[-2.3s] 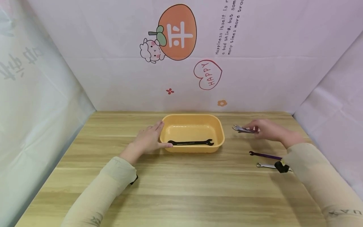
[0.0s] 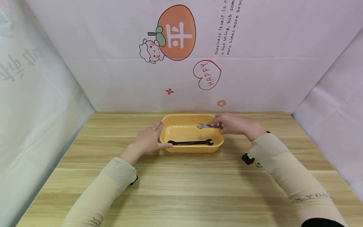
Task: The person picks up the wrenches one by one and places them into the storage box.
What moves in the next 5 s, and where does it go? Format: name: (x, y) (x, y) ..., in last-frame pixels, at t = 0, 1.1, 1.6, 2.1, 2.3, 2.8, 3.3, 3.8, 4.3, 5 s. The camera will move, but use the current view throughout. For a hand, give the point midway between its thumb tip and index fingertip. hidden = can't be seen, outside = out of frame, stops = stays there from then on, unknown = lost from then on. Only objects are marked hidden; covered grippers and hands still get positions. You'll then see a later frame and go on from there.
silver open-end wrench: (215, 127) (202, 127) (197, 131) (193, 134) (192, 134) (190, 136) (189, 137) stops
right hand: (218, 128) (204, 129) (199, 132) (194, 136) (192, 137) (191, 137) (190, 138) stops

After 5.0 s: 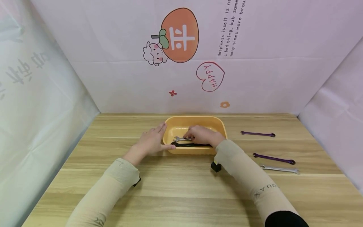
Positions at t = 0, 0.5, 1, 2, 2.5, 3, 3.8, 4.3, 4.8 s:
right hand: (190, 139) (191, 139) (191, 138) (201, 134) (213, 131) (225, 130) (243, 140) (253, 149) (261, 152)

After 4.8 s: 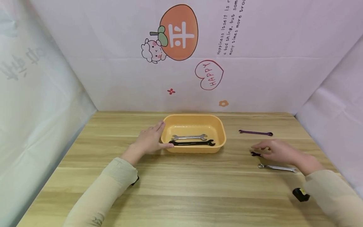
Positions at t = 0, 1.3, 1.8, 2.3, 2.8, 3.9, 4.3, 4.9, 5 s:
purple combination wrench: (258, 154) (271, 157) (271, 156) (270, 156) (271, 151) (264, 141) (256, 137) (243, 131) (240, 131)
right hand: (259, 151) (270, 155) (270, 155) (270, 155) (270, 152) (264, 140) (257, 137) (242, 132) (241, 132)

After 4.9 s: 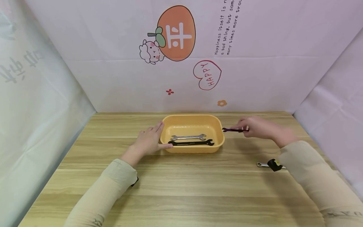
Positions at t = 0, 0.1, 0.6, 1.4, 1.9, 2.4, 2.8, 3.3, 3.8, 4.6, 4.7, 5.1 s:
purple combination wrench: (241, 131) (239, 130) (229, 129) (219, 127) (213, 126) (204, 126) (199, 126) (196, 129) (196, 131) stops
right hand: (241, 131) (239, 131) (229, 130) (219, 128) (213, 128) (204, 127) (200, 127) (197, 130) stops

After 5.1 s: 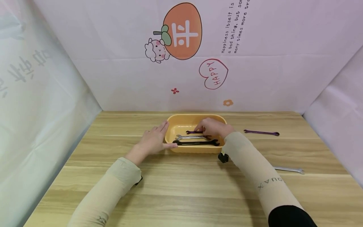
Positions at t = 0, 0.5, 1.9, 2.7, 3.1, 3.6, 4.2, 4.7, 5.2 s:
right hand: (202, 133) (203, 132) (202, 133) (209, 131) (216, 127) (227, 123) (241, 122) (253, 128) (257, 133)

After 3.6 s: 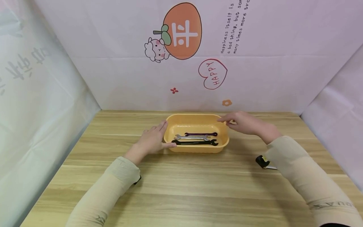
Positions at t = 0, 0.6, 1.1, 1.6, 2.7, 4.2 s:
right hand: (226, 123) (239, 122) (252, 128) (256, 133) stops

